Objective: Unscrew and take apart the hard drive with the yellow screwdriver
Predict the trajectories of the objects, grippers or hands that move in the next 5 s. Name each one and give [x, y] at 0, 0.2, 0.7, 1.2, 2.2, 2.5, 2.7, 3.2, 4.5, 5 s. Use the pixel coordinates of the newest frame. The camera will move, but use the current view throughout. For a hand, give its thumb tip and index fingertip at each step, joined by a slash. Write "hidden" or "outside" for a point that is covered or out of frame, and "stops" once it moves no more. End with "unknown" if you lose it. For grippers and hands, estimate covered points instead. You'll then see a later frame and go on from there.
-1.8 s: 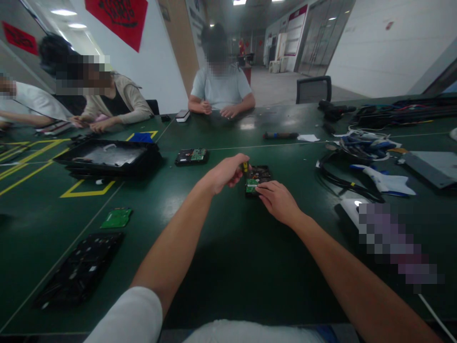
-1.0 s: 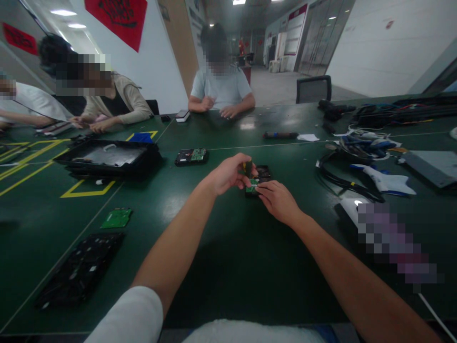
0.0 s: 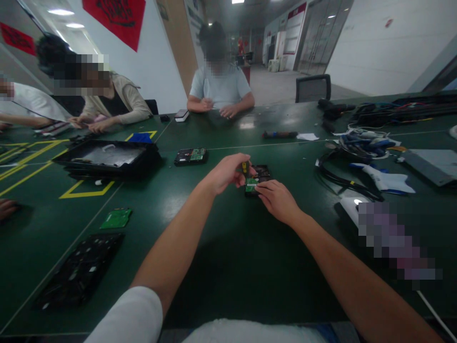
left hand: [250, 156]/[251, 165] [248, 157]/[253, 167] [250, 159]/[254, 167] [248, 160]/[251, 168] [259, 162]/[251, 171] [254, 158]/[254, 170] [252, 160]/[254, 174] [250, 161]/[249, 170] [245, 157]/[246, 163] [246, 156]/[248, 159]

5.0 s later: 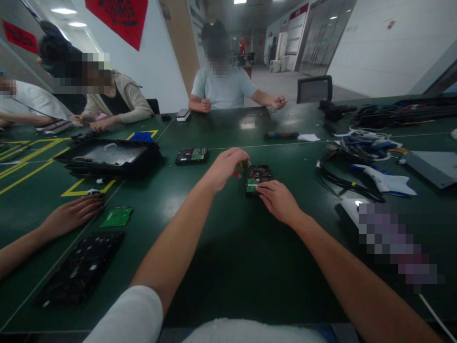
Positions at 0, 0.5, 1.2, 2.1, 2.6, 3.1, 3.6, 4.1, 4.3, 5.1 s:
left hand: [247, 156]/[249, 160] [249, 150]/[251, 161] [235, 140]/[241, 156] [244, 144]/[246, 156] [248, 145]/[243, 160] [247, 144]/[245, 157] [254, 150]/[253, 156] [247, 142]/[247, 158] [248, 143]/[246, 156] [251, 145]/[248, 159]

